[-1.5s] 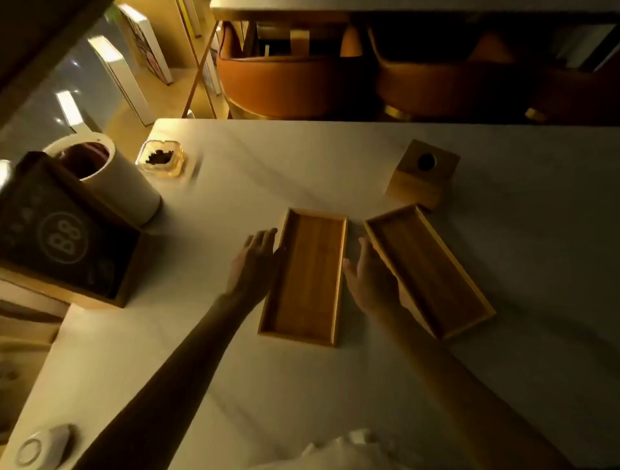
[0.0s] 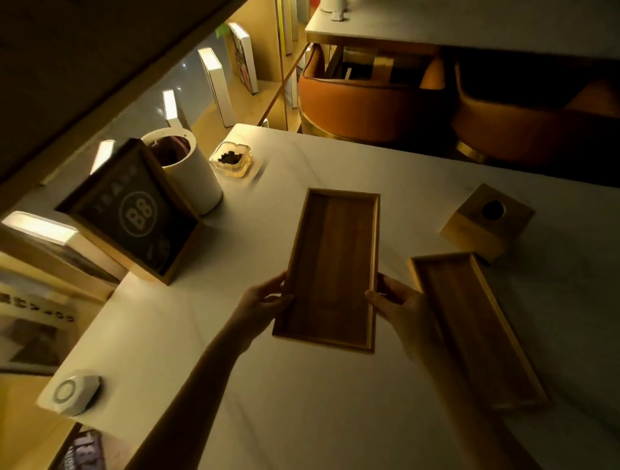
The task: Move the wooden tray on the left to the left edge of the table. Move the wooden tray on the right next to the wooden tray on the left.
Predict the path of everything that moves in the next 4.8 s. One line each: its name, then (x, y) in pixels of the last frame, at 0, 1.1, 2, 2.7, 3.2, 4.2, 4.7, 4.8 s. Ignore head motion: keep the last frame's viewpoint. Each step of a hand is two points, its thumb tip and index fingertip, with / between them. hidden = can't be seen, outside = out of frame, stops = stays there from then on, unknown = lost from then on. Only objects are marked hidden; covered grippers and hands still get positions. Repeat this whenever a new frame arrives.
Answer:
rectangular wooden tray: (332, 268) (229, 238) (232, 244) (231, 245) (225, 241) stops
left hand: (290, 294)/(289, 269) (180, 254)/(185, 248) (186, 258)/(192, 249) (212, 283)/(211, 271) (196, 281)/(194, 259) (291, 260)/(288, 267) (457, 352)/(434, 308) (463, 356)/(434, 318)
right hand: (367, 293)/(375, 275) (245, 257)/(261, 245) (248, 258)/(263, 249) (246, 258)/(255, 251) (244, 258)/(253, 252) (335, 271)/(340, 278) (511, 331)/(525, 303) (514, 343)/(533, 319)

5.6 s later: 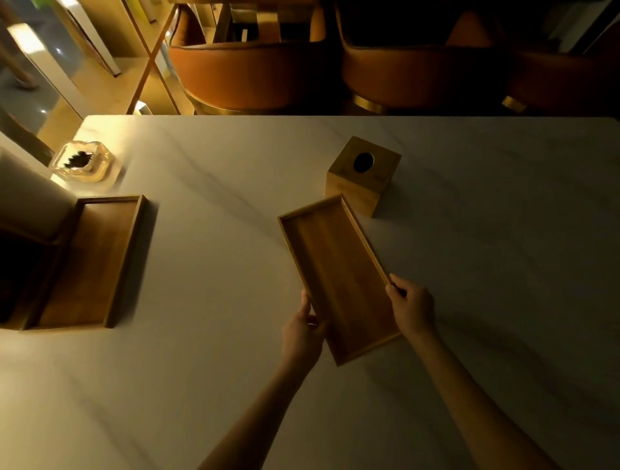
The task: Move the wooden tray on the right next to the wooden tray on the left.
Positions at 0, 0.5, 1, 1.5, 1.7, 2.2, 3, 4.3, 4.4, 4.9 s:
rectangular wooden tray: (340, 278) (260, 248) (191, 247) (186, 254) (184, 255) (182, 255) (183, 254) (171, 258) stops
left hand: (326, 315)/(306, 281) (221, 285)/(208, 257) (137, 277)/(132, 251) (134, 278)/(132, 256) (133, 278)/(129, 256) (129, 280)/(134, 289) (97, 321)/(99, 300) (102, 331)/(110, 308) (105, 333)/(110, 308) (95, 322)/(113, 313)
right hand: (391, 284)/(395, 273) (298, 261)/(308, 250) (216, 254)/(229, 245) (210, 262)/(223, 253) (209, 264)/(222, 255) (205, 270)/(217, 260) (205, 281)/(214, 266) (193, 291)/(204, 273) stops

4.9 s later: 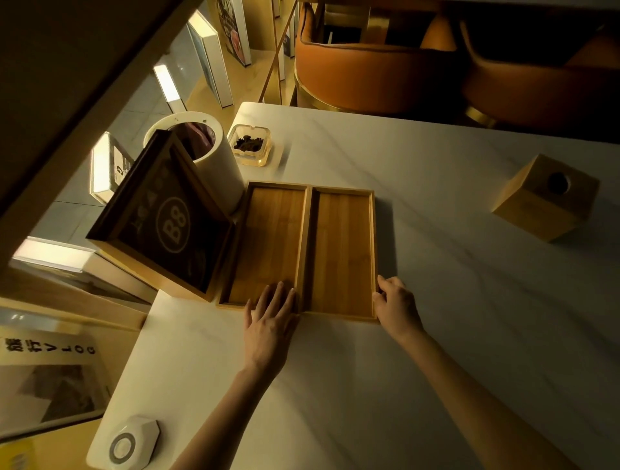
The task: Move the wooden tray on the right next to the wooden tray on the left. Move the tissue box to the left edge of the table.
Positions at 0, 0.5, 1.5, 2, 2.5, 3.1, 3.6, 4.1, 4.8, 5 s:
wooden tissue box: (547, 196) (547, 196) (547, 196) (552, 193) (558, 193) (521, 179) (293, 280) (184, 383) (191, 379) (191, 380)
left hand: (296, 308)/(291, 300) (300, 309)/(294, 285) (551, 174)/(531, 163) (538, 201)/(509, 194) (544, 191)/(531, 191) (500, 168)/(489, 165) (237, 300)/(247, 297) (128, 405)/(132, 376) (140, 404)/(147, 382) (140, 403)/(146, 382)
right hand: (377, 290)/(380, 273) (368, 287)/(371, 278) outside/(606, 183) (587, 198)/(592, 181) (590, 202)/(592, 187) (557, 196)/(567, 164) (329, 301)/(355, 246) (198, 416)/(248, 333) (211, 402)/(251, 342) (209, 405)/(251, 343)

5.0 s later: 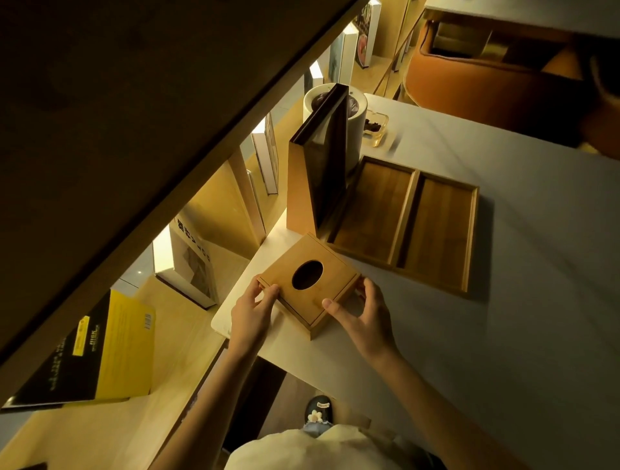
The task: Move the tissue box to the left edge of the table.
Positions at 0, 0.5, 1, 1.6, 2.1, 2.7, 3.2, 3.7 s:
wooden tissue box: (309, 283) (308, 282) (309, 277) (313, 274) (305, 264) (287, 242) (281, 237) (280, 240)
left hand: (277, 282)/(276, 274) (295, 295)/(279, 277) (308, 299)/(278, 281) (328, 315)/(290, 283) (320, 305)/(280, 274) (300, 277)/(265, 251) (292, 270)/(257, 245) (293, 267)/(260, 241)
right hand: (325, 302)/(358, 272) (365, 293)/(363, 273) (367, 273)/(359, 257) (346, 310)/(344, 273) (333, 299)/(335, 264) (315, 277)/(317, 241) (309, 272)/(310, 236) (310, 270)/(307, 237)

